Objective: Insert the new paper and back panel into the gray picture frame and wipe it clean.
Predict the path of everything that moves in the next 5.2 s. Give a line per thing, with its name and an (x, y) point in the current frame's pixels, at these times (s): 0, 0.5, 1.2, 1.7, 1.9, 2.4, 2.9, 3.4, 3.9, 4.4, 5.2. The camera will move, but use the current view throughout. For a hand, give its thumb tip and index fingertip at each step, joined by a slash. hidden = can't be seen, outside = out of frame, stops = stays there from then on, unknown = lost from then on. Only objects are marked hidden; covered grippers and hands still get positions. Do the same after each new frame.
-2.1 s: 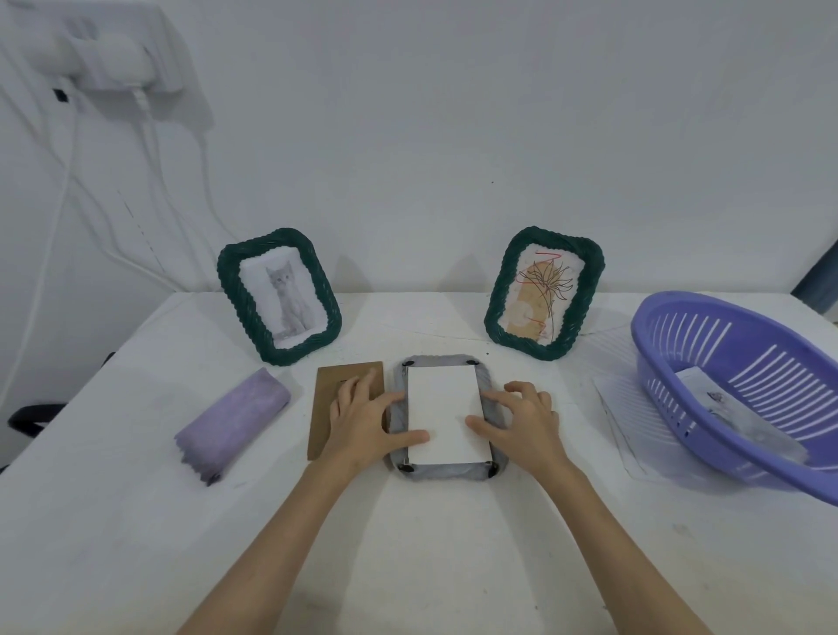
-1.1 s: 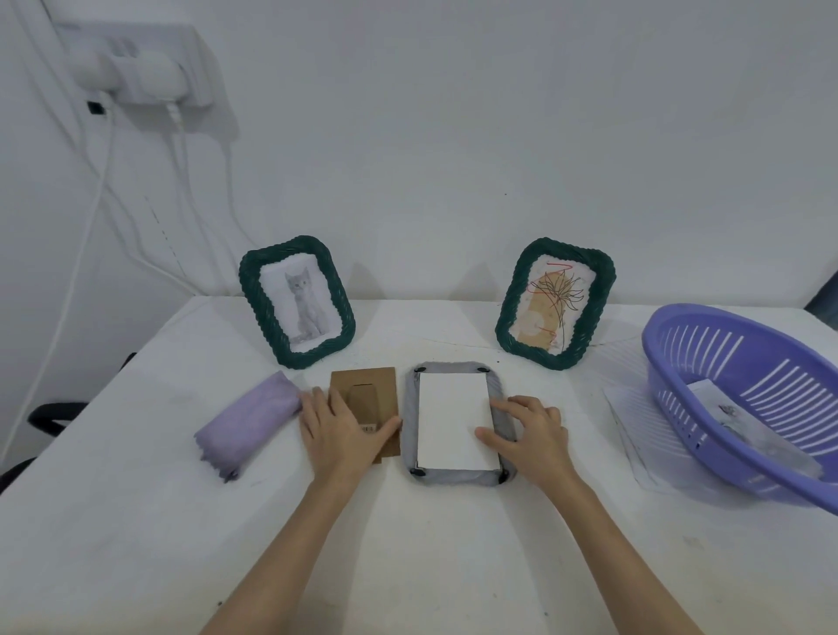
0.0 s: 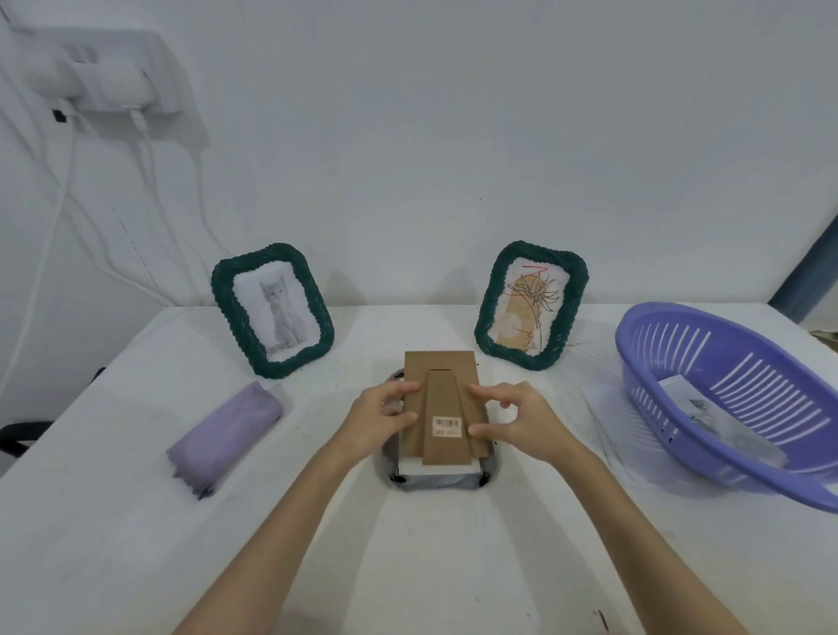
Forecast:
brown cardboard back panel: (444, 406) (440, 418) (437, 426) stops
left hand: (413, 414)/(418, 383) (413, 427)/(418, 387) (415, 439)/(411, 395) (441, 431)/(412, 385) (448, 447)/(422, 387) (446, 444)/(421, 387) (412, 387)/(407, 373) (429, 394)/(412, 366) (460, 451)/(439, 412) stops
right hand: (464, 425)/(465, 378) (462, 448)/(464, 391) (461, 449)/(460, 401) (463, 453)/(457, 409) (463, 455)/(458, 413) (456, 389)/(456, 374) (458, 388)/(454, 370) (460, 386)/(458, 366) (467, 478)/(461, 447) (469, 478)/(465, 447) (468, 468)/(467, 456)

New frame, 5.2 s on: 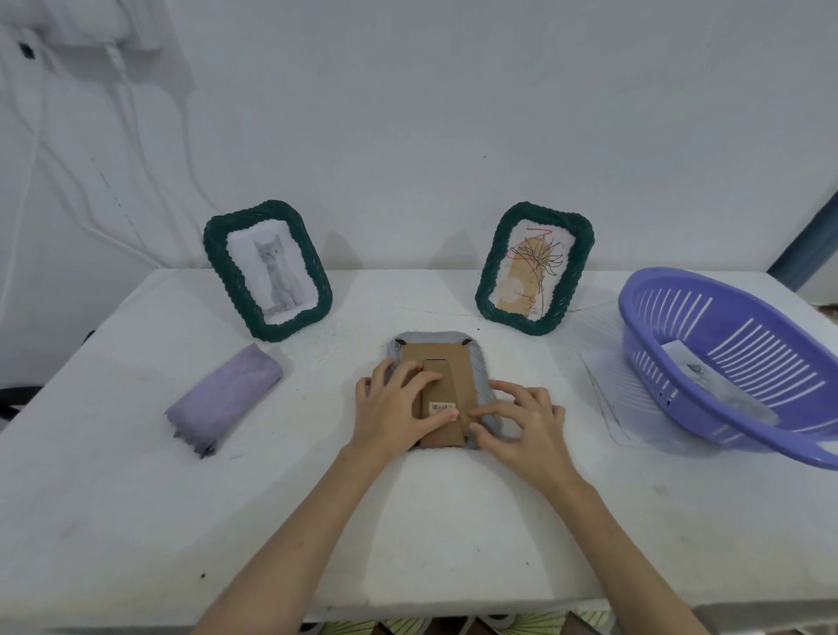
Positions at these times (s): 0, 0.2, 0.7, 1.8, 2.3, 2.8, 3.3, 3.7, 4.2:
gray picture frame: (441, 390) (441, 390) (441, 390) (435, 367) (451, 364) (455, 370) (439, 403) stops
brown cardboard back panel: (441, 391) (440, 390) (438, 392) (437, 368) (460, 370) hidden hidden hidden hidden
paper with leaf print: hidden hidden hidden hidden hidden (479, 350) (457, 389) (424, 396) (424, 396)
purple cloth: (224, 398) (224, 398) (224, 398) (224, 398) (224, 398) (224, 398) (224, 398) (223, 395) (306, 371)
left hand: (457, 411)/(439, 373) (455, 411)/(439, 375) (416, 436)/(419, 396) (424, 401)/(401, 337) (454, 351)/(434, 315) (437, 388)/(407, 328) (419, 410)/(400, 357) (270, 368)/(273, 347) (297, 366)/(324, 342)
right hand: (470, 428)/(468, 417) (468, 423)/(464, 405) (456, 421)/(450, 394) (453, 391)/(484, 329) (454, 273)/(441, 280) (486, 321)/(475, 304) (474, 392)/(469, 356) (475, 391)/(469, 357) (471, 380)/(469, 342)

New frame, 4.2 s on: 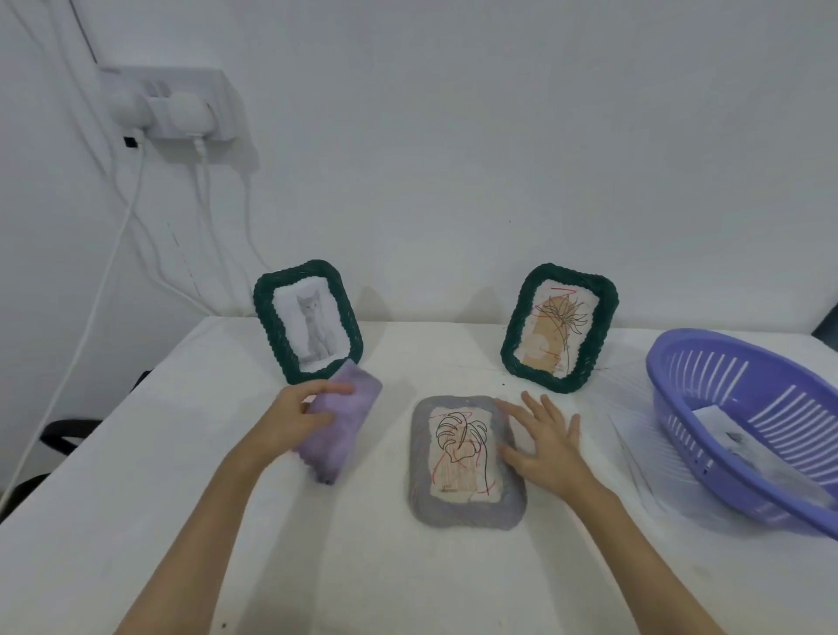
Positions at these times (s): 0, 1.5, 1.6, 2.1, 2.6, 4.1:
purple cloth: (335, 422) (440, 422) (440, 425) (472, 439) (460, 478) (458, 470)
left hand: (326, 416)/(353, 393) (457, 522)/(422, 407) stops
right hand: (495, 437)/(493, 398) (434, 426)/(435, 417) (436, 431)/(435, 422) (478, 460)/(470, 442) (457, 484)/(451, 481) (455, 480)/(452, 463)

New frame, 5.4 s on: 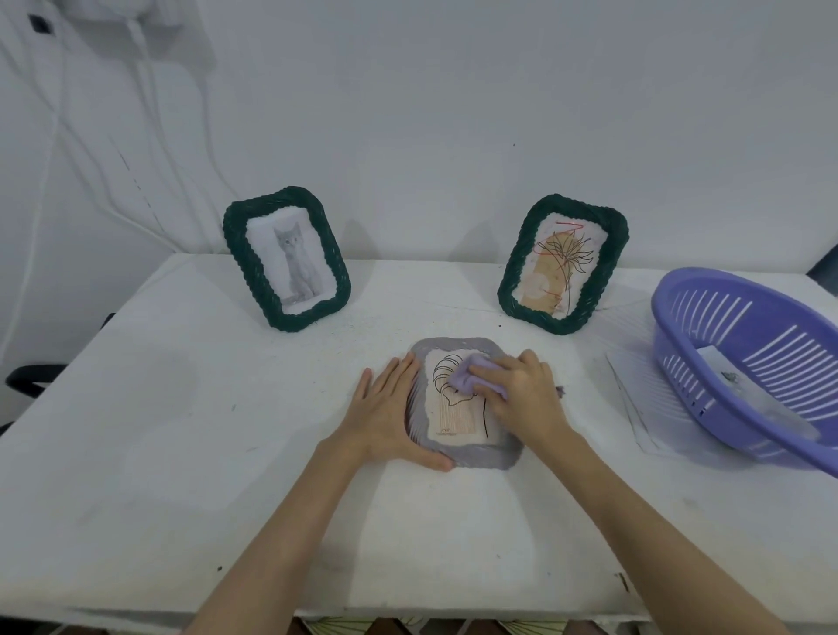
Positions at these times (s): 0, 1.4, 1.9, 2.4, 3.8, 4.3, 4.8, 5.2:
gray picture frame: (465, 402) (465, 402) (465, 402) (465, 402) (465, 402) (463, 394) (469, 341) (461, 302)
paper with leaf print: (461, 399) (461, 399) (461, 399) (461, 399) (461, 399) (471, 389) (477, 334) (467, 289)
purple cloth: (477, 377) (483, 424) (490, 422) (448, 406) (335, 406) (328, 403) stops
left hand: (452, 466)/(415, 353) (453, 466)/(413, 352) (451, 464)/(412, 351) (452, 466)/(413, 354) (336, 399)/(327, 369) (451, 398)/(410, 354) (458, 363)/(416, 277) (444, 334)/(405, 242)
right hand: (483, 390)/(474, 368) (476, 435)/(469, 427) (485, 429)/(477, 418) (446, 412)/(442, 409) (496, 411)/(498, 372) (493, 406)/(509, 352) (496, 363)/(536, 278) (490, 334)/(517, 238)

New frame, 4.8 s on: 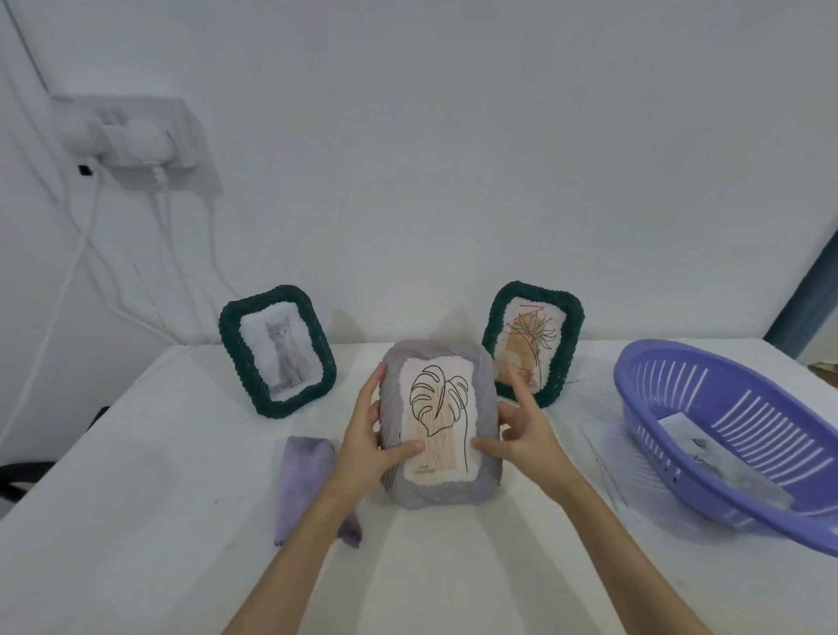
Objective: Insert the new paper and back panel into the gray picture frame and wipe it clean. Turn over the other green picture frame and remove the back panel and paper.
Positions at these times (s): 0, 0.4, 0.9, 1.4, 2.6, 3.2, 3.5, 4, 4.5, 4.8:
gray picture frame: (440, 423) (431, 388) (413, 333) (408, 320) stops
paper with leaf print: (437, 419) (429, 382) (410, 324) (407, 316) (408, 324) stops
green picture frame: (533, 344) (533, 344) (533, 344) (533, 344) (531, 341) (498, 351) (434, 370) (456, 399) (444, 443) (435, 480)
brown cardboard back panel: hidden hidden hidden hidden hidden hidden hidden (434, 396) (443, 444) (433, 480)
paper with orange flower print: (530, 344) (530, 344) (530, 344) (530, 344) (530, 344) (497, 354) (438, 374) hidden hidden hidden
left hand: (432, 444)/(391, 365) (418, 417)/(381, 333) (400, 361)/(372, 290) (398, 346)/(374, 288) (484, 368)/(483, 320) (470, 384)/(450, 320) (415, 406)/(407, 341) (422, 362)/(397, 315) (445, 433)/(409, 371) (432, 463)/(392, 405)
right hand: (471, 442)/(501, 359) (462, 414)/(480, 325) (437, 357)/(454, 291) (432, 342)/(446, 285) (527, 367)/(544, 324) (522, 381)/(552, 323) (472, 356)/(501, 307) (453, 342)/(464, 317) (474, 379)/(469, 350) (438, 437)/(461, 395)

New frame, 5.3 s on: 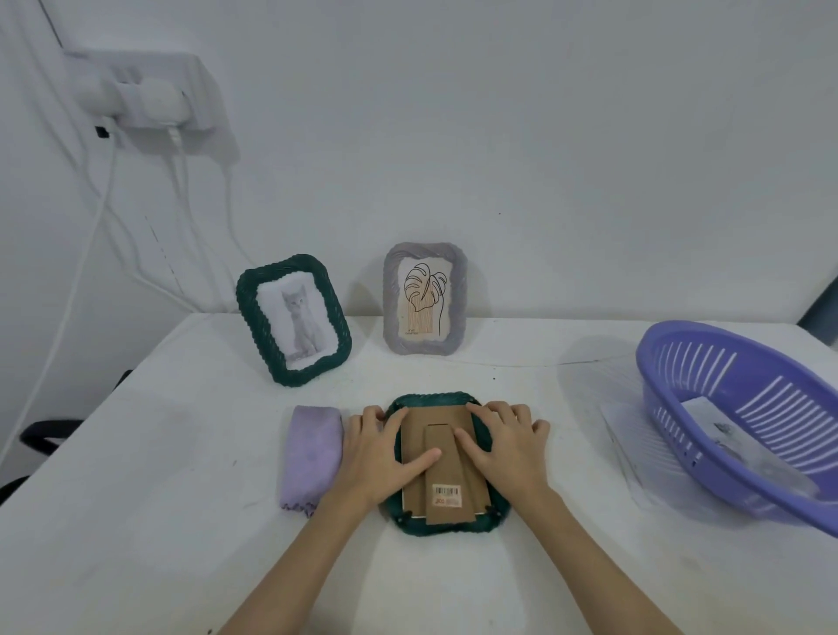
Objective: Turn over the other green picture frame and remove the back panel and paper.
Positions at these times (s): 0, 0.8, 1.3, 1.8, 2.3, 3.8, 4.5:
brown cardboard back panel: (445, 462) (443, 455) (443, 448) (443, 448) (443, 448) (341, 431) (339, 432)
left hand: (436, 450)/(409, 403) (440, 444)/(409, 389) (446, 513)/(422, 449) (426, 519)/(408, 497) (427, 520)/(413, 503) (345, 475)/(325, 414) (422, 474)/(407, 420)
right hand: (460, 428)/(468, 414) (461, 431)/(471, 397) (463, 526)/(475, 467) (465, 520)/(482, 497) (464, 519)/(484, 504) (458, 454)/(474, 413) (454, 439)/(468, 417)

